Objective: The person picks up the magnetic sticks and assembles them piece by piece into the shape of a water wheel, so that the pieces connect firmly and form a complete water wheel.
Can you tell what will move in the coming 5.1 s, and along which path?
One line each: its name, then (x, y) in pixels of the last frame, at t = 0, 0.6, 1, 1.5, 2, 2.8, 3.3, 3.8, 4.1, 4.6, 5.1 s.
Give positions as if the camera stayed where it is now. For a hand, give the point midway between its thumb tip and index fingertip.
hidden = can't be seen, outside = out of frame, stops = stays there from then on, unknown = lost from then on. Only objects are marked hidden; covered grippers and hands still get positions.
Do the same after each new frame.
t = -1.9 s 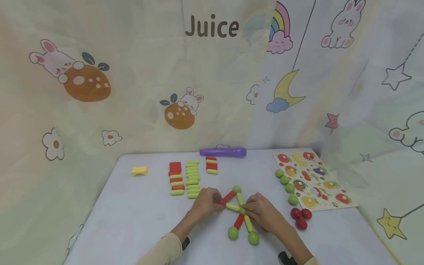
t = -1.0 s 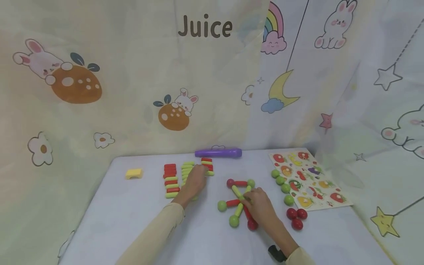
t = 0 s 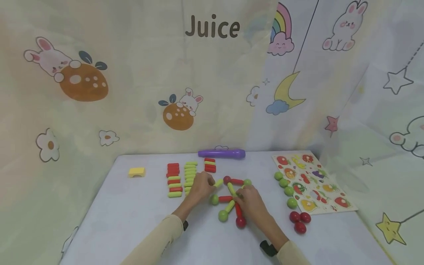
red magnetic stick: (210, 170) (210, 170) (210, 170) (210, 170) (210, 170) (212, 171) (212, 173) (210, 196) (213, 196) stops
left hand: (217, 186) (218, 188) (216, 197) (218, 197) (218, 193) (207, 172) (210, 176) (212, 200) (215, 201) (222, 211) (222, 211)

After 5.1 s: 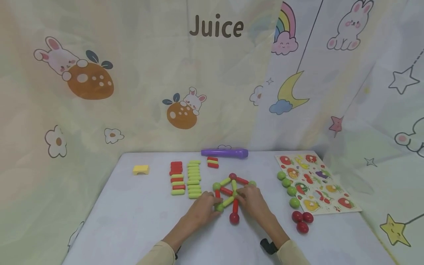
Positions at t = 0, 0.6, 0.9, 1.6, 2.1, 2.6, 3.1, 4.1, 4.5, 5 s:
green magnetic stick: (225, 181) (232, 181) (231, 180) (237, 180) (244, 182) (244, 181) (244, 182) (247, 182) (248, 181) (251, 180)
red magnetic stick: (217, 194) (220, 190) (220, 191) (223, 189) (227, 183) (227, 182) (227, 182) (230, 182) (231, 180) (236, 175)
red magnetic stick: (213, 166) (213, 166) (213, 166) (215, 170) (214, 189) (216, 193) (219, 197) (223, 197) (222, 194) (222, 182)
green magnetic stick: (213, 162) (213, 162) (213, 162) (213, 162) (213, 162) (213, 162) (213, 162) (214, 163) (215, 165) (213, 180)
left hand: (224, 209) (220, 197) (214, 170) (210, 172) (214, 193) (218, 198) (223, 208) (211, 161) (210, 167) (212, 184)

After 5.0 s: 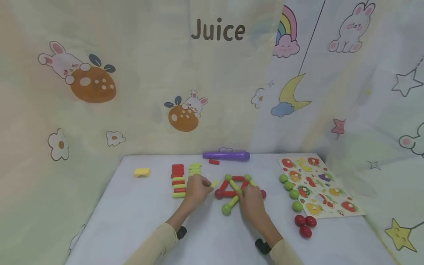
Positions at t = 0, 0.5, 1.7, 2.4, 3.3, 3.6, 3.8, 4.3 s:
red magnetic stick: (223, 185) (222, 185) (222, 185) (223, 183) (246, 180) stops
green magnetic stick: (215, 183) (218, 200) (220, 201) (221, 198) (231, 186) (231, 186) (231, 187) (228, 185)
red magnetic stick: (214, 162) (214, 162) (214, 162) (214, 162) (216, 162) (217, 163) (217, 165) (216, 189)
left hand: (214, 187) (219, 205) (223, 209) (227, 212) (213, 166) (214, 166) (215, 166) (217, 193)

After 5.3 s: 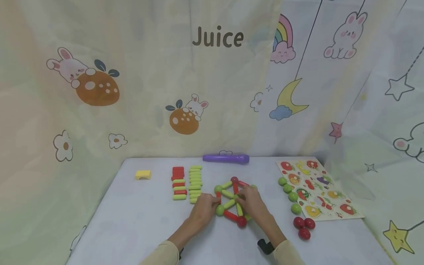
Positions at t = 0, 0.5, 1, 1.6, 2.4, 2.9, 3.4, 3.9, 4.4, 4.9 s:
magnetic stick-and-ball wheel: (237, 199) (237, 199) (237, 199) (237, 199) (237, 199) (237, 200) (232, 206) stops
red magnetic stick: hidden hidden hidden hidden hidden (254, 197) (243, 195) stops
red magnetic stick: (243, 184) (243, 184) (244, 184) (243, 183) (242, 184) (242, 185) (228, 189) stops
green magnetic stick: (227, 185) (227, 185) (227, 184) (226, 185) (226, 185) (224, 186) (214, 198) stops
red magnetic stick: (219, 197) (219, 197) hidden hidden (219, 200) (219, 203) (218, 220) stops
left hand: (221, 203) (221, 207) (223, 206) (221, 203) (222, 201) (225, 209) (223, 217) (221, 222) (192, 200) (195, 205)
right hand: (237, 201) (237, 201) (237, 201) (237, 200) (243, 202) (256, 208) (250, 205) (247, 210) (248, 204) (250, 203)

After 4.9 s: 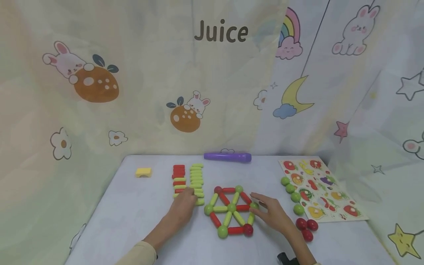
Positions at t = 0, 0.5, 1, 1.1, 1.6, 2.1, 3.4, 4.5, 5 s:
green magnetic stick: (199, 202) (230, 198) (234, 200) (234, 200) (234, 200) (233, 200) (232, 203) hidden hidden
green magnetic stick: (199, 195) (199, 195) (199, 195) (199, 195) (199, 195) (199, 195) (198, 195) (218, 198) (228, 203)
red magnetic ball: (307, 236) (307, 236) (307, 236) (307, 236) (306, 235) (307, 234) (235, 195) stops
left hand: (196, 204) (232, 202) (235, 206) (236, 206) (235, 204) (236, 206) (198, 192) (216, 202) (229, 210)
right hand: (252, 203) (258, 203) (259, 204) (263, 205) (309, 237) (306, 239) (236, 196) stops

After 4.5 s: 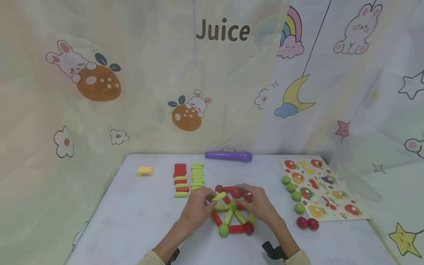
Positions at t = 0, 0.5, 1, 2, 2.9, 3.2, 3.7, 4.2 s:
green magnetic stick: (219, 197) (230, 202) stops
green magnetic stick: (199, 189) (199, 189) (199, 191) (200, 193) (223, 214) (225, 219) stops
left hand: (218, 201) (231, 209) (218, 197) (202, 193) (225, 219) (228, 222) (230, 224) (223, 216)
right hand: (235, 196) (236, 197) (237, 196) (265, 191) (245, 196) (243, 196) stops

